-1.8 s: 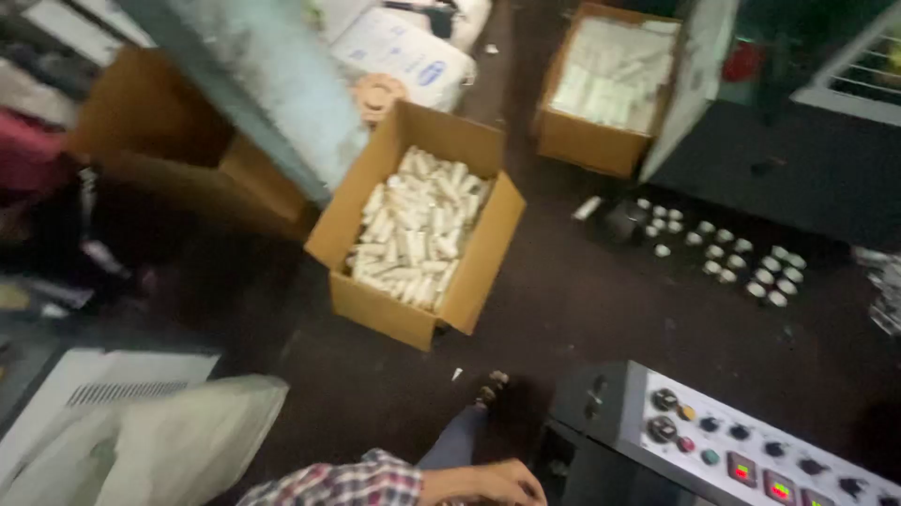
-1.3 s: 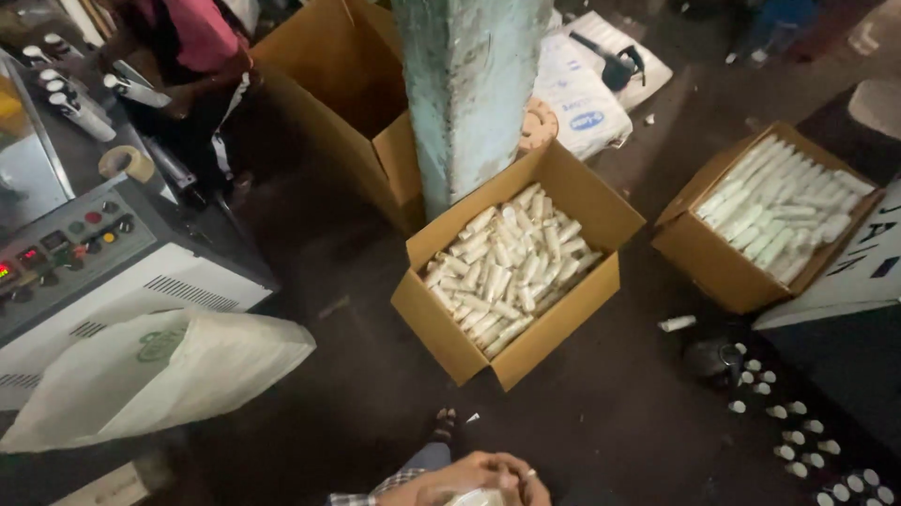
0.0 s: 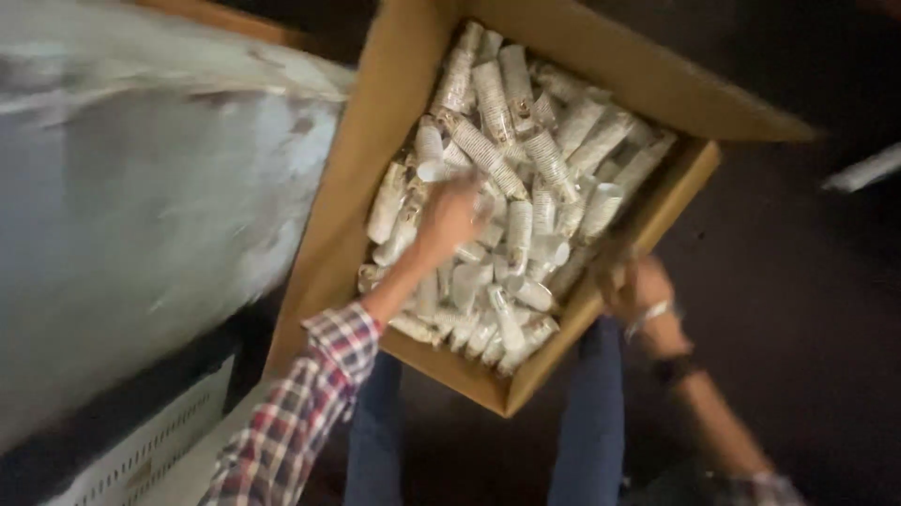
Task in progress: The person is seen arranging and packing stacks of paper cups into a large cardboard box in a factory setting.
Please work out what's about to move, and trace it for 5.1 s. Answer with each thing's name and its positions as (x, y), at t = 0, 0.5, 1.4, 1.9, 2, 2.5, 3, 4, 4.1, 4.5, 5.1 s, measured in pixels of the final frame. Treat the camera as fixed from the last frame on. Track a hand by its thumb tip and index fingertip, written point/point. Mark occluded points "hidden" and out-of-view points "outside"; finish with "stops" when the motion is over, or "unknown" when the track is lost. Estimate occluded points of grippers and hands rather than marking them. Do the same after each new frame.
large open cardboard box of cups: (507, 204) (507, 204) (507, 204) (518, 282) (511, 292) (502, 313) (503, 313) (512, 311) (513, 311) (511, 309) (518, 301)
strip of clear tape: hidden hidden hidden hidden hidden hidden hidden hidden hidden (565, 383) (585, 366)
right hand: (612, 271)/(626, 241) (576, 157)/(579, 136) (633, 300)/(670, 295) (633, 451)/(630, 443) (594, 442)/(592, 433) (541, 385)/(543, 381) (571, 396)/(570, 384) (579, 375)/(587, 368) (582, 376)/(590, 366) (588, 380)/(587, 379) (597, 362)/(607, 363)

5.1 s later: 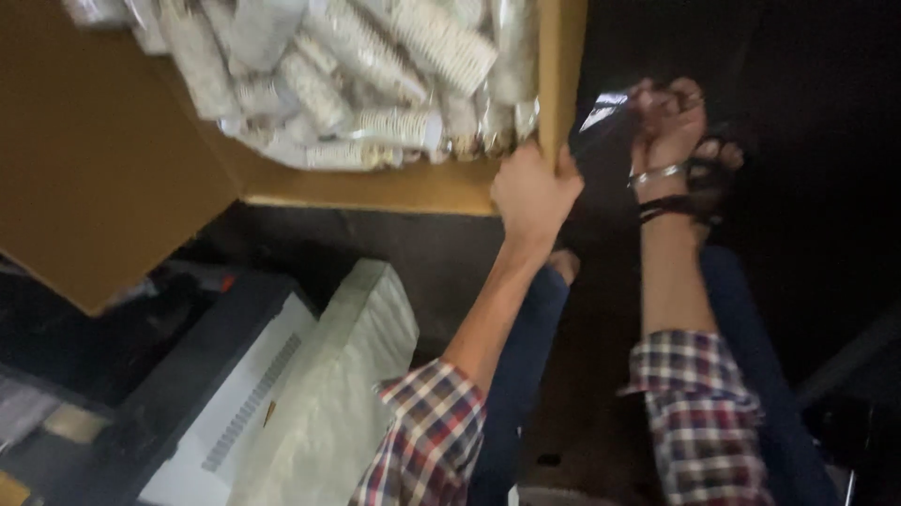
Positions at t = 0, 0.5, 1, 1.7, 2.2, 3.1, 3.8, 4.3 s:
large open cardboard box of cups: (366, 70) (322, 19) (319, 16) outside (317, 2) (315, 1) outside outside
strip of clear tape: (602, 112) (592, 33) hidden hidden (588, 43) (588, 43) (588, 43) hidden
left hand: (564, 150)/(544, 160) (563, 149)/(540, 162) (556, 154)/(537, 152) (551, 145)/(530, 149) (553, 142)/(533, 142) (553, 105)/(527, 132) (461, 467)/(451, 425) (406, 487)/(400, 454)
right hand: (642, 92)/(671, 81) (601, 69)/(624, 36) outside (579, 66)/(565, 35) (639, 72)/(619, 62) (586, 121)/(553, 93) (604, 127)/(581, 90) (661, 287)/(619, 255)

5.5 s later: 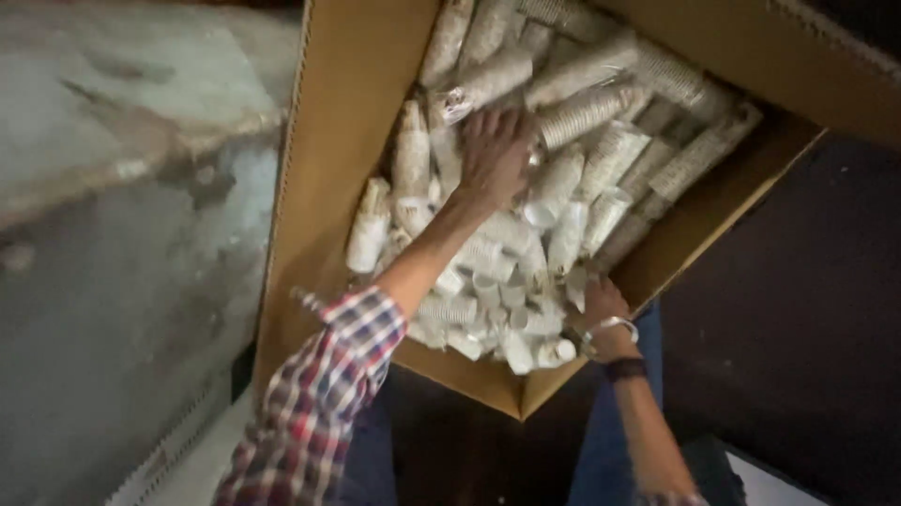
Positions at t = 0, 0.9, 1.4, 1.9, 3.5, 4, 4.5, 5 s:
left hand: (515, 157)/(537, 111) (572, 76)/(557, 42) (586, 84)/(575, 46) (526, 144)/(514, 106) unknown
right hand: (582, 302)/(591, 274) (609, 134)/(650, 91) (639, 98)/(641, 66) (612, 138)/(631, 120) (668, 129)/(692, 110) (628, 181)/(654, 166) (619, 205)/(632, 196) (670, 154)/(686, 135)

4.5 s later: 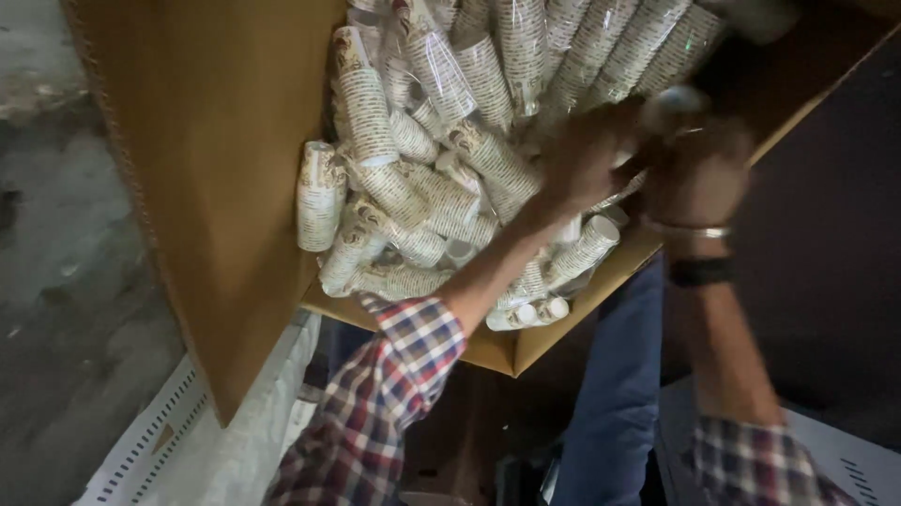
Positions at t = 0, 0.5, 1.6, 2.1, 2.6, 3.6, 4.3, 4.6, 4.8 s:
left hand: (654, 156)/(655, 103) (687, 122)/(680, 84) unknown
right hand: (662, 145)/(680, 134) (729, 77)/(751, 50) outside outside unknown

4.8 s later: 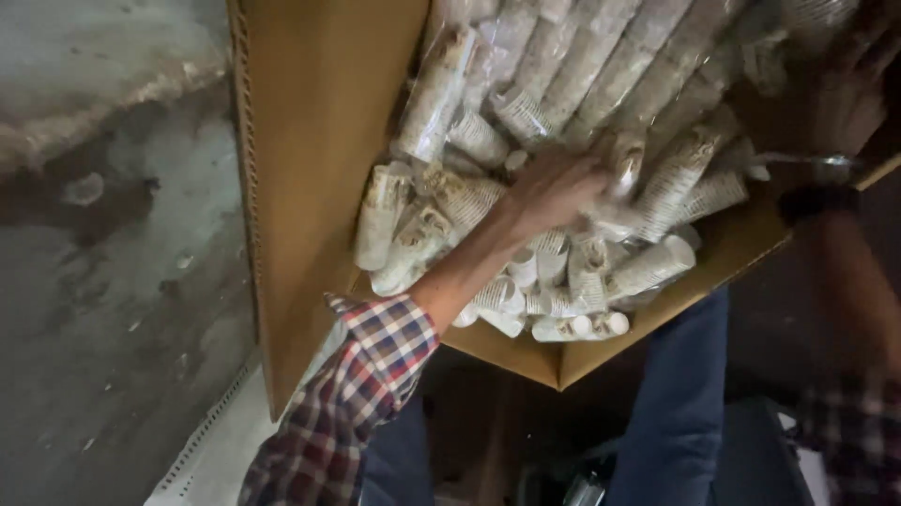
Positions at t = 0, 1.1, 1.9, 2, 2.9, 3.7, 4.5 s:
long wrapped stack of paper cups: (436, 96) (436, 96) (436, 96) (436, 96) (438, 41) outside (414, 43)
wrapped stack of paper cups: hidden hidden hidden hidden hidden (495, 75) (503, 57)
left hand: (590, 218)/(616, 161) (670, 130)/(654, 91) (707, 200)/(689, 137) (769, 180)/(757, 109) (455, 132)/(425, 78) (421, 35)/outside (438, 69)/(438, 66)
right hand: (736, 81)/(854, 18) (672, 185)/(730, 161) (771, 99)/(790, 89) (799, 151)/(808, 135) (480, 123)/(465, 79) (461, 123)/(505, 58) (479, 91)/(512, 84)

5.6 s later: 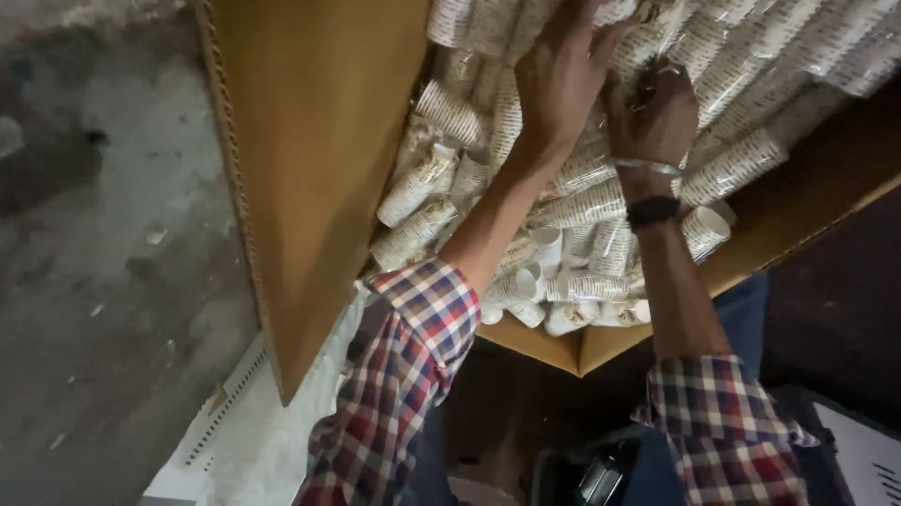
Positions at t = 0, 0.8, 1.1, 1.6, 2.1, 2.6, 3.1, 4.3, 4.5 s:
wrapped stack of paper cups: (641, 49) (618, 72) stops
wrapped stack of paper cups: (577, 207) (548, 201) (631, 97) (666, 85) stops
wrapped stack of paper cups: hidden (647, 224) (692, 192) (723, 183) (710, 159) (721, 112) (699, 112) stops
wrapped stack of paper cups: (453, 115) (453, 115) (453, 115) (453, 115) (453, 115) (453, 115) (462, 127) (480, 145) (431, 113)
wrapped stack of paper cups: (697, 236) (697, 236) (697, 236) (697, 236) (697, 236) (697, 236) (697, 236) (696, 258) (787, 188)
left hand: (624, 32)/outside (527, 171)/(510, 159) (584, 139)/(600, 135) (621, 122)/(660, 110) (619, 195)/(601, 146) (638, 215)/(630, 162) (554, 124)/(517, 89) (463, 168)/(450, 121) (447, 159)/(417, 145)
right hand: (606, 77)/(637, 88) (678, 202)/(669, 176) (683, 220)/(717, 213) (707, 221)/(708, 216) (709, 176)/(708, 186) (701, 134)/(726, 121) (668, 212)/(665, 178) (714, 266)/(728, 231) (741, 215)/(761, 221)

